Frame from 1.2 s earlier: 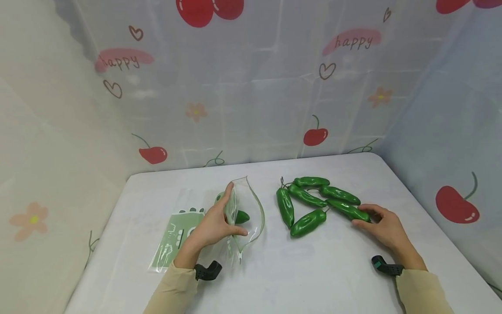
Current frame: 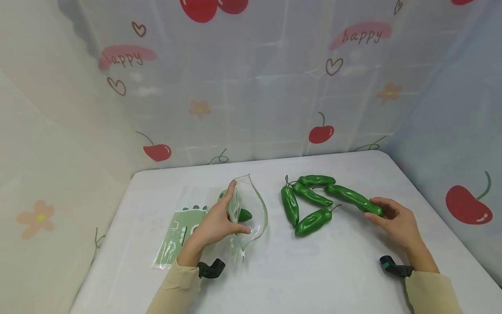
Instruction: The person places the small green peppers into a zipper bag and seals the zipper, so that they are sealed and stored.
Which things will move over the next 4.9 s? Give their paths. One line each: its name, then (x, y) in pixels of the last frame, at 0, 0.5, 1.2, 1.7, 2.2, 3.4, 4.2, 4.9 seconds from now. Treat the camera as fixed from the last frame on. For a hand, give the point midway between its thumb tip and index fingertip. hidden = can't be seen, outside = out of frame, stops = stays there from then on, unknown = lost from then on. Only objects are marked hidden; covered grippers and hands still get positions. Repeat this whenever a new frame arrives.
small green pepper: (358, 201) (353, 195) (325, 194) (316, 193) (302, 193) (276, 199) (267, 197) (259, 196)
right hand: (371, 208) (365, 201) (338, 198) (329, 197) (316, 198) (288, 202) (278, 200) (272, 197)

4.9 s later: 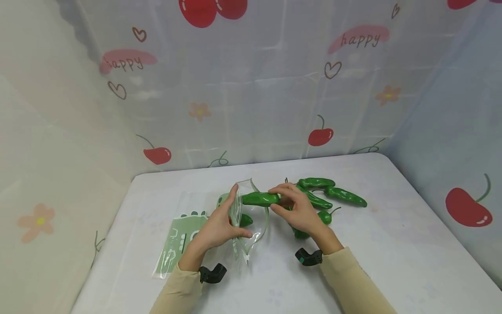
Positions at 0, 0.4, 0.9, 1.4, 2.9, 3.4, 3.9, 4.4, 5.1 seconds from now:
small green pepper: (258, 199) (254, 202) (250, 204) (246, 210) (245, 207) (242, 207) (241, 215) stops
right hand: (271, 200) (266, 201) (263, 202) (265, 203) (271, 209) (266, 204) (261, 206) (267, 202) (286, 202)

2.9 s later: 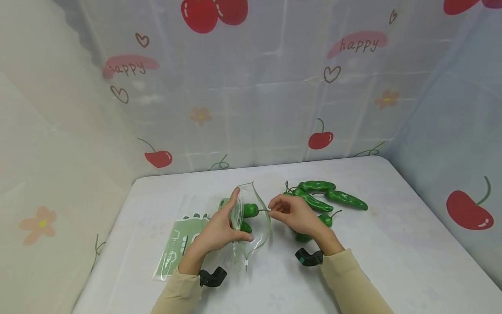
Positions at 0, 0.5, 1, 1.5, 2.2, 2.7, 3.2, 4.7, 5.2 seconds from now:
right hand: (271, 212) (266, 207) (262, 209) (268, 205) (287, 205) (304, 204) (317, 208) (325, 222) (326, 224)

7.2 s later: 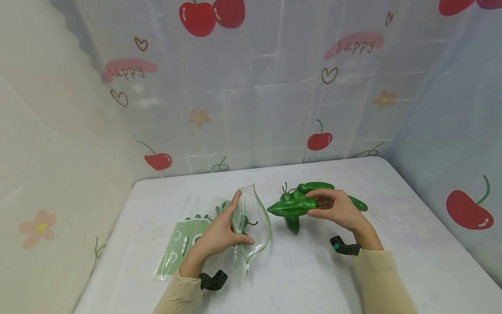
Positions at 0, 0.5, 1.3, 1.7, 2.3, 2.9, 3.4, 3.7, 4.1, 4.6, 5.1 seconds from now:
small green pepper: (293, 208) (282, 208) (271, 209) (267, 209) (262, 210) (256, 213) (255, 214) (254, 213) (252, 212) stops
right hand: (309, 206) (299, 207) (286, 208) (281, 209) (275, 209) (272, 213) (272, 215) (272, 216) (272, 214) (274, 212) (275, 207)

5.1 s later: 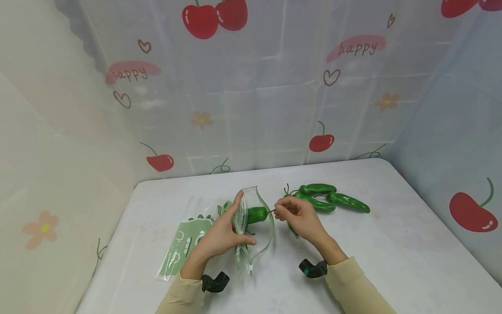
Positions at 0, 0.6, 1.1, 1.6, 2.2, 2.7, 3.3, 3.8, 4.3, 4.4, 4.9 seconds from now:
right hand: (277, 208) (273, 213) (269, 216) (271, 214) (293, 202) (310, 196) (325, 195) (341, 194) stops

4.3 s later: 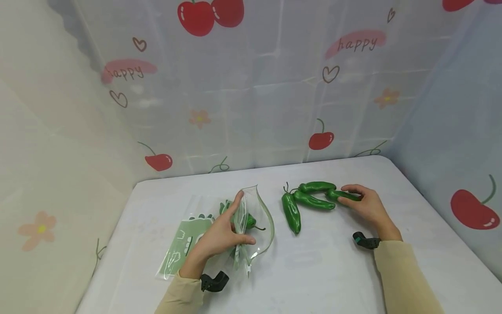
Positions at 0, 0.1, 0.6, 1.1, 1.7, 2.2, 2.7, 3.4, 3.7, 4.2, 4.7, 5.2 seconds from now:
small green pepper: (345, 197) (344, 197) (345, 197) (344, 198) (345, 199) (343, 193) (330, 187) (312, 189) (309, 192) (299, 198) (291, 200) (288, 203)
right hand: (342, 194) (343, 194) (343, 194) (342, 198) (344, 200) (343, 195) (331, 187) (314, 191) (310, 192) (300, 198) (293, 204) (287, 208)

